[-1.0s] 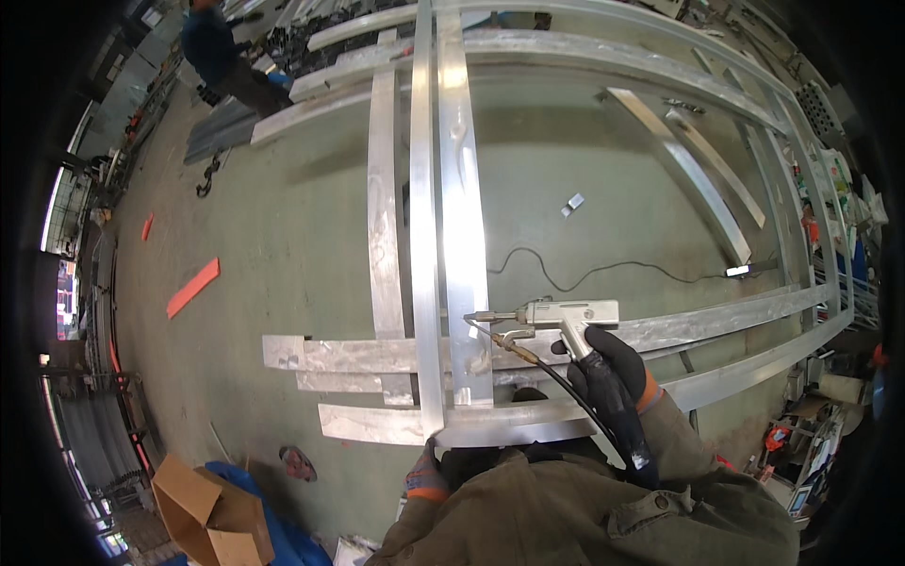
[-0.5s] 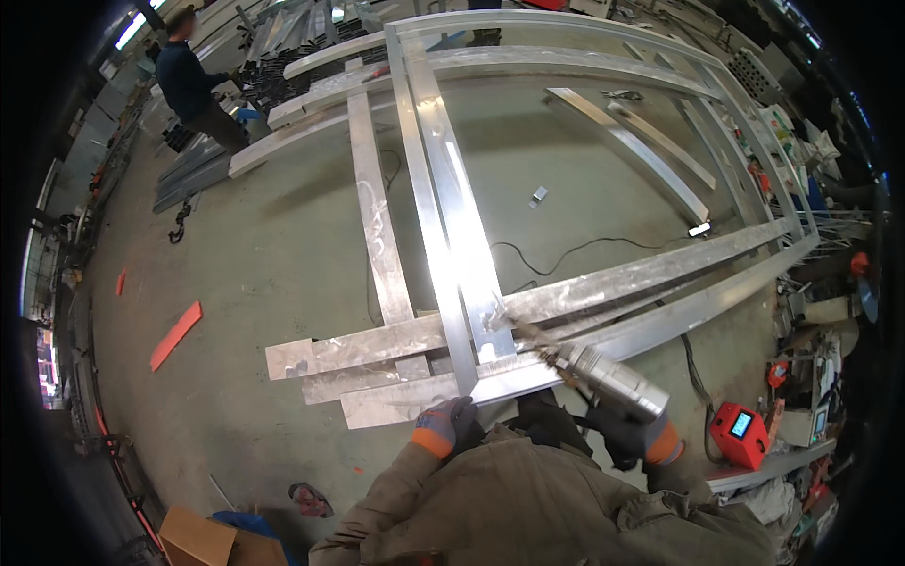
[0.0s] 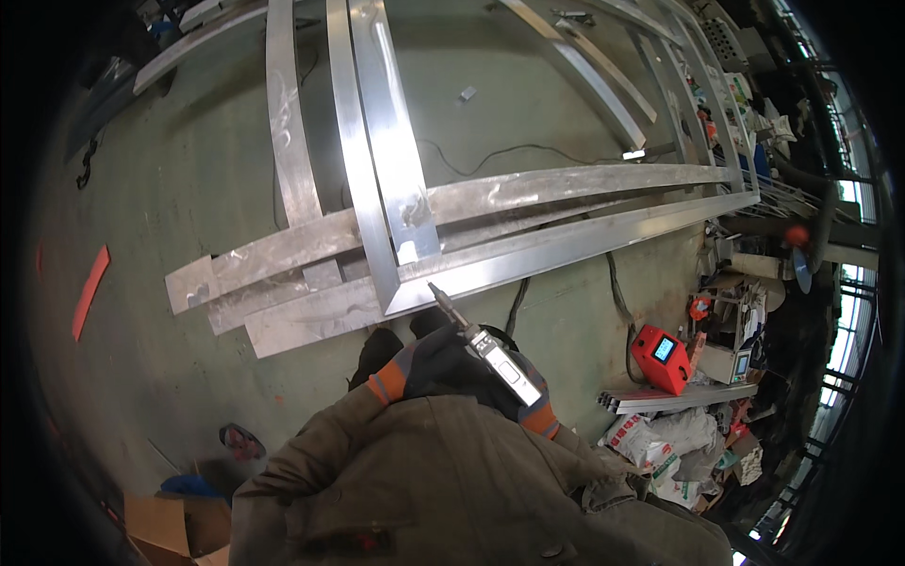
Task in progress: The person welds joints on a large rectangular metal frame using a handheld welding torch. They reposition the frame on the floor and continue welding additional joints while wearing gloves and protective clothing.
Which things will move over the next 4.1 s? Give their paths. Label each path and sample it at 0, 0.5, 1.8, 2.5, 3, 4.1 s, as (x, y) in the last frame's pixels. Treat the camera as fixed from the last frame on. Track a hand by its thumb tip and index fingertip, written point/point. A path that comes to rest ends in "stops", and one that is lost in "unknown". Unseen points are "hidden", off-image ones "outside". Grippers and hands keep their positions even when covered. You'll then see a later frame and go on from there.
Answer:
silver handheld welding torch with black cable: (502, 366) (493, 372) (482, 387) (481, 379) (613, 350) (630, 254)
left hand: (452, 369)/(456, 338) (454, 357)/(460, 346) (444, 358)/(449, 348) (445, 362)/(458, 342) (470, 362)/(478, 342) (423, 345)/(423, 326)
right hand: (493, 384)/(500, 357) (495, 384)/(495, 363) (479, 399)/(483, 380) (478, 392)/(483, 372) (548, 353)/(557, 343) (598, 273)/(593, 244)

